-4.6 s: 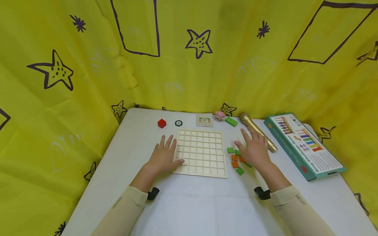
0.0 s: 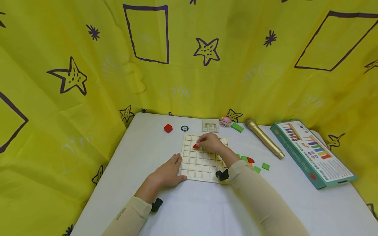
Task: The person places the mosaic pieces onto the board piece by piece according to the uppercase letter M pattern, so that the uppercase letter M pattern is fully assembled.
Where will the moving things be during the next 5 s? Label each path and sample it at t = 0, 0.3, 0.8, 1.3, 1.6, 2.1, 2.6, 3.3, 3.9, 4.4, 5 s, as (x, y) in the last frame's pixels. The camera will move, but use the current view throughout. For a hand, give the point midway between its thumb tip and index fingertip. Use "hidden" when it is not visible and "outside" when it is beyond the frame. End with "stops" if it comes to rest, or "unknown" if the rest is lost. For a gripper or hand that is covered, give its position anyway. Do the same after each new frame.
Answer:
right hand: (200, 145) (197, 146) (197, 148) (197, 147) (202, 146) (218, 145) (231, 146) (245, 154) (247, 160) (247, 159) (246, 153)

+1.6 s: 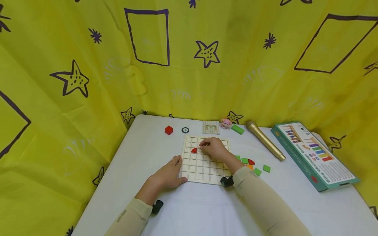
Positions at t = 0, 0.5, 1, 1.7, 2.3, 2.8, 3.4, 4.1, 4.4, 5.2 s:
green square mosaic piece: (245, 161) (245, 161) (245, 161) (245, 161) (245, 161) (245, 160) (243, 156) (227, 150) (221, 149) (207, 148)
right hand: (202, 148) (218, 147) (231, 148) (245, 156) (248, 161) (247, 161) (246, 155) (231, 149) (224, 149) (211, 147)

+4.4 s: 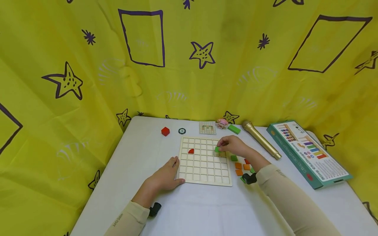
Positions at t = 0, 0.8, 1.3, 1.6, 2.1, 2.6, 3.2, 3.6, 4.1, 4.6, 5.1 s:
green square mosaic piece: (217, 149) (204, 149) (199, 150) stops
right hand: (221, 149) (208, 148) (202, 149) (201, 150) (200, 150) (200, 151) (202, 151) (209, 149) (220, 152) (230, 154) (238, 160)

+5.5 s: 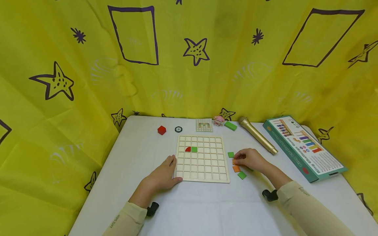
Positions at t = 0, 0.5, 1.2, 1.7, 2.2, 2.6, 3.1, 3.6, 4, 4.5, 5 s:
orange square mosaic piece: (235, 162) (235, 162) (235, 162) (234, 160) (225, 154) (218, 150) (208, 148) (202, 148) stops
right hand: (237, 161) (237, 162) (237, 162) (236, 158) (228, 152) (220, 149) (210, 147) (205, 147) stops

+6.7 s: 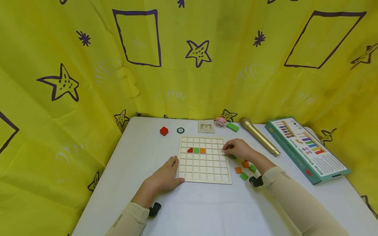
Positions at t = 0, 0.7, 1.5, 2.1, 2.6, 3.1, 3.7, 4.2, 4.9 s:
green square mosaic piece: (233, 157) (233, 156) (233, 155) (233, 155) (228, 152) (221, 150) (214, 149) (210, 150) (209, 152)
right hand: (226, 151) (234, 155) (234, 156) (235, 154) (231, 150) (225, 148) (218, 147) (214, 148) (213, 150)

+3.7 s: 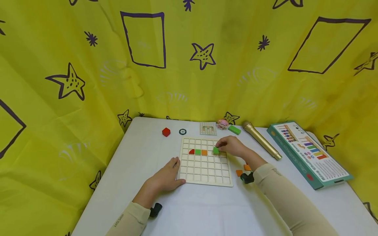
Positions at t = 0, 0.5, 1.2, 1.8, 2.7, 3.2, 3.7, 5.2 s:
right hand: (220, 149) (216, 150) (214, 152) (214, 153) (217, 152) (223, 152) (230, 154) (247, 161)

